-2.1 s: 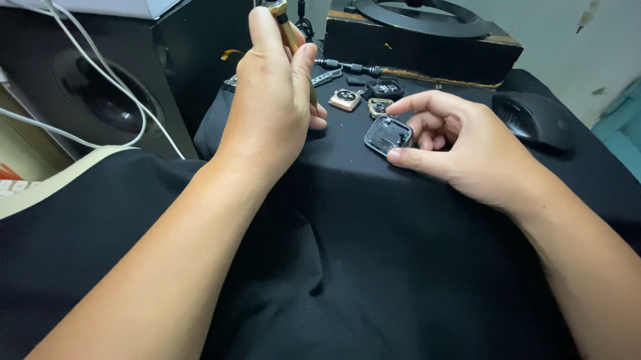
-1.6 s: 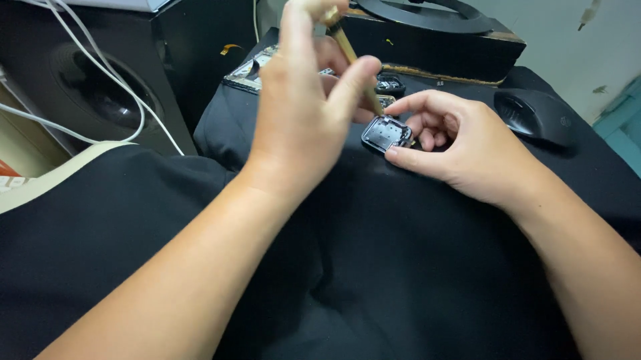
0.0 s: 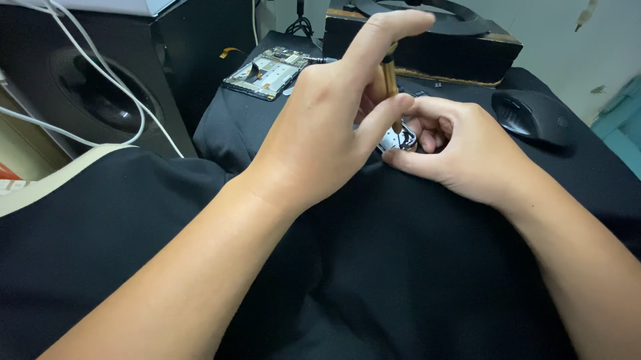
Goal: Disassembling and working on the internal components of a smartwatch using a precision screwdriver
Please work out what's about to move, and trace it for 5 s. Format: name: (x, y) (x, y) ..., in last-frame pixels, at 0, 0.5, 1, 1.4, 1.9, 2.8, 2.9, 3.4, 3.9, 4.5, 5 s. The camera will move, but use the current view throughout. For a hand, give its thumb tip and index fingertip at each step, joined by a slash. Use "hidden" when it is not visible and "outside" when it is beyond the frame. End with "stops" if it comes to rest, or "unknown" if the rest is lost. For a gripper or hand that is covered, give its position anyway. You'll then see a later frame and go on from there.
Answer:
gold precision screwdriver: (391, 85) (385, 84) (378, 82) (376, 84) (376, 85) (377, 85) (377, 86) (379, 86) (376, 86) (361, 73) (310, 53)
left hand: (403, 97)/(426, 14) (390, 99)/(416, 11) (390, 99)/(408, 20) (387, 98)/(404, 15) (391, 94)/(401, 29) (392, 95)/(404, 23) (385, 99)/(404, 20) (388, 105)/(405, 24) (387, 102)/(396, 25) (381, 85)/(365, 6) (322, 42)/(316, 42)
right hand: (389, 157)/(403, 138) (387, 157)/(384, 124) (387, 157)/(385, 123) (387, 157)/(384, 123) (386, 158)/(386, 122) (386, 154)/(386, 124) (386, 155)/(383, 122) (387, 157)/(384, 123) (387, 156)/(386, 127) (386, 156)/(383, 119) (386, 153)/(377, 115)

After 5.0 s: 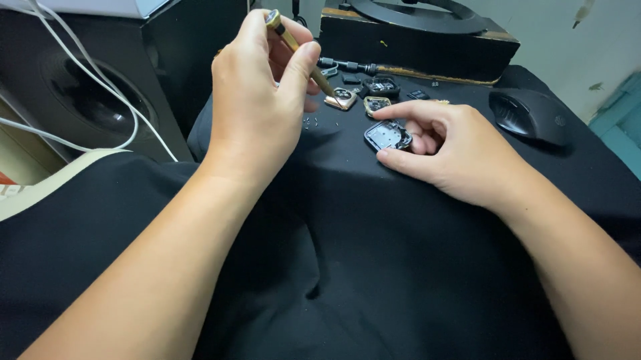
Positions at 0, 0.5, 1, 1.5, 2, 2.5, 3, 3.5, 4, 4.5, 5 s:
gold precision screwdriver: (303, 56) (298, 58) (266, 44) (345, 117) (365, 110) (356, 86) (270, 63) (355, 73) (355, 80) (359, 78) (387, 81)
black smartwatch housing: (387, 137) (382, 139) (376, 134) (368, 136) (384, 130) (387, 107) (387, 107) (387, 107) (387, 107) (387, 107) hidden
gold smartwatch housing: (377, 105) (377, 105) (377, 105) (386, 116) (412, 131) (419, 132) (405, 137) (391, 146) (381, 148) (385, 144) (387, 143)
left hand: (315, 45)/(309, 45) (310, 43)/(301, 52) (254, 11)/(259, 13) (360, 143)/(361, 133) (378, 142)/(363, 132) (350, 92)/(358, 93) (257, 17)/(294, 47) (371, 91)/(340, 6) (371, 95)/(352, 5) (377, 95)/(354, 4) (389, 101)/(408, 6)
right hand: (382, 155)/(372, 116) (381, 155)/(371, 120) (386, 147)/(380, 117) (372, 142)/(392, 127) (431, 117)/(419, 118) (426, 135)/(411, 123) (398, 147)/(391, 118) (379, 169)/(383, 133) (378, 165)/(375, 142) (381, 162)/(389, 142) (382, 161)/(392, 140)

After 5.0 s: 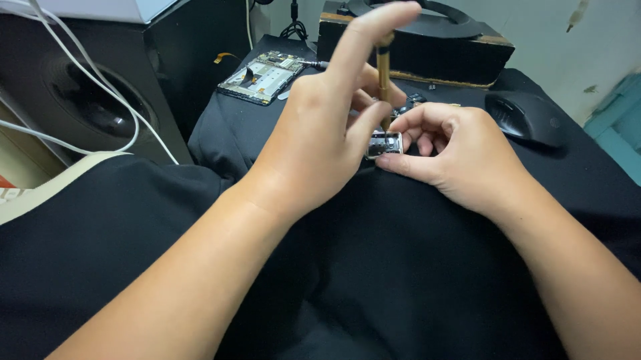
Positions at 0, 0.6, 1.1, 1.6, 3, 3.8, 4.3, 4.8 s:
gold precision screwdriver: (384, 84) (389, 91) (384, 92) (385, 91) (375, 88) stops
left hand: (386, 104)/(403, 12) (386, 113)/(415, 26) (389, 110)/(399, 18) (392, 108)/(394, 15) (388, 108)/(388, 13) (386, 114)/(385, 14) (381, 109)/(379, 15) (382, 114)/(378, 13)
right hand: (380, 163)/(389, 142) (382, 161)/(396, 136) (382, 160)/(397, 137) stops

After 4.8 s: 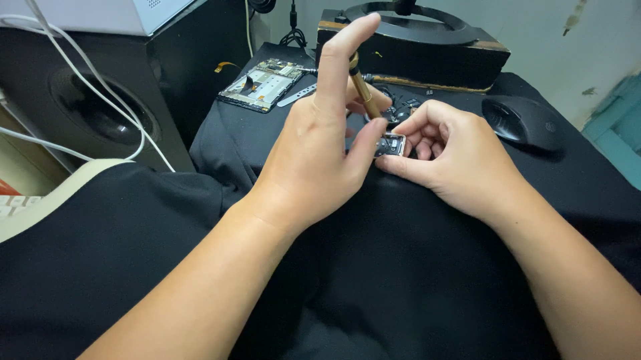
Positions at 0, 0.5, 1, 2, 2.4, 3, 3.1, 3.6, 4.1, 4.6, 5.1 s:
gold precision screwdriver: (367, 97) (335, 80) (286, 69) (354, 94) (378, 95) (377, 90) (370, 90) (370, 92) (375, 94) (370, 92) (366, 89)
gold smartwatch housing: (389, 145) (385, 146) (378, 154) stops
left hand: (378, 120)/(372, 24) (354, 93)/(313, 12) (300, 77)/(293, 61) (367, 111)/(354, 24) (382, 117)/(396, 28) (379, 111)/(386, 18) (377, 109)/(381, 18) (381, 108)/(380, 19) (382, 113)/(385, 25) (377, 114)/(377, 18) (370, 112)/(370, 18)
right hand: (381, 163)/(399, 144) (379, 166)/(395, 143) (377, 169)/(381, 151) (375, 167)/(388, 152) stops

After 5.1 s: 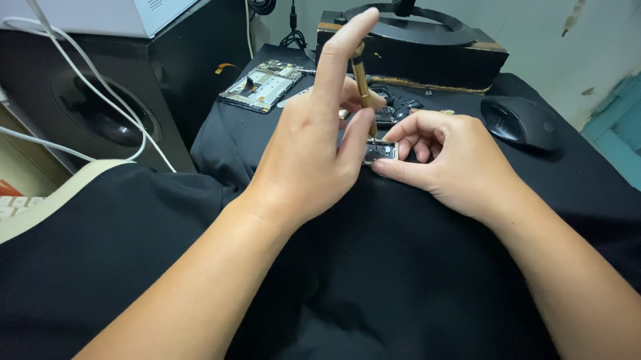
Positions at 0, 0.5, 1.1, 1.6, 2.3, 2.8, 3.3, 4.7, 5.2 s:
gold precision screwdriver: (364, 90) (361, 90) (362, 89) (360, 88) (334, 80) (350, 94) (312, 70) (349, 92) (365, 92)
left hand: (368, 112)/(367, 20) (371, 114)/(365, 19) (374, 118)/(363, 15) (372, 120)/(362, 15) (360, 102)/(314, 11) (368, 113)/(340, 26) (332, 89)/(307, 34) (364, 110)/(342, 29) (371, 113)/(371, 26)

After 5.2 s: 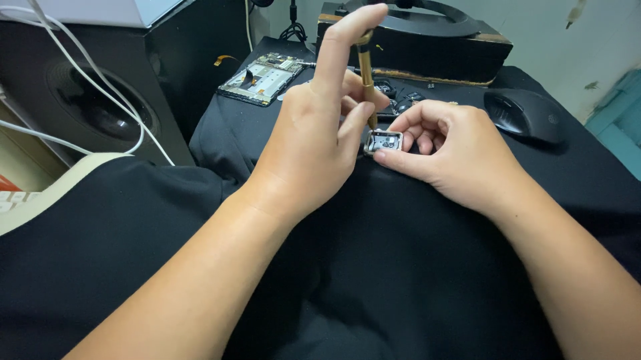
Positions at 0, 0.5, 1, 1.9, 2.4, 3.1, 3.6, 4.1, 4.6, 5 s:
gold precision screwdriver: (368, 82) (363, 80) (361, 81) (359, 79) (358, 80) (357, 79) (348, 77) (308, 55) (283, 59) (308, 50)
left hand: (373, 104)/(374, 12) (375, 96)/(367, 4) (374, 93)/(365, 12) (374, 97)/(359, 6) (372, 100)/(360, 5) (370, 102)/(350, 1) (368, 101)/(340, 6) (327, 77)/(317, 48) (302, 65)/(292, 56) (326, 57)/(316, 44)

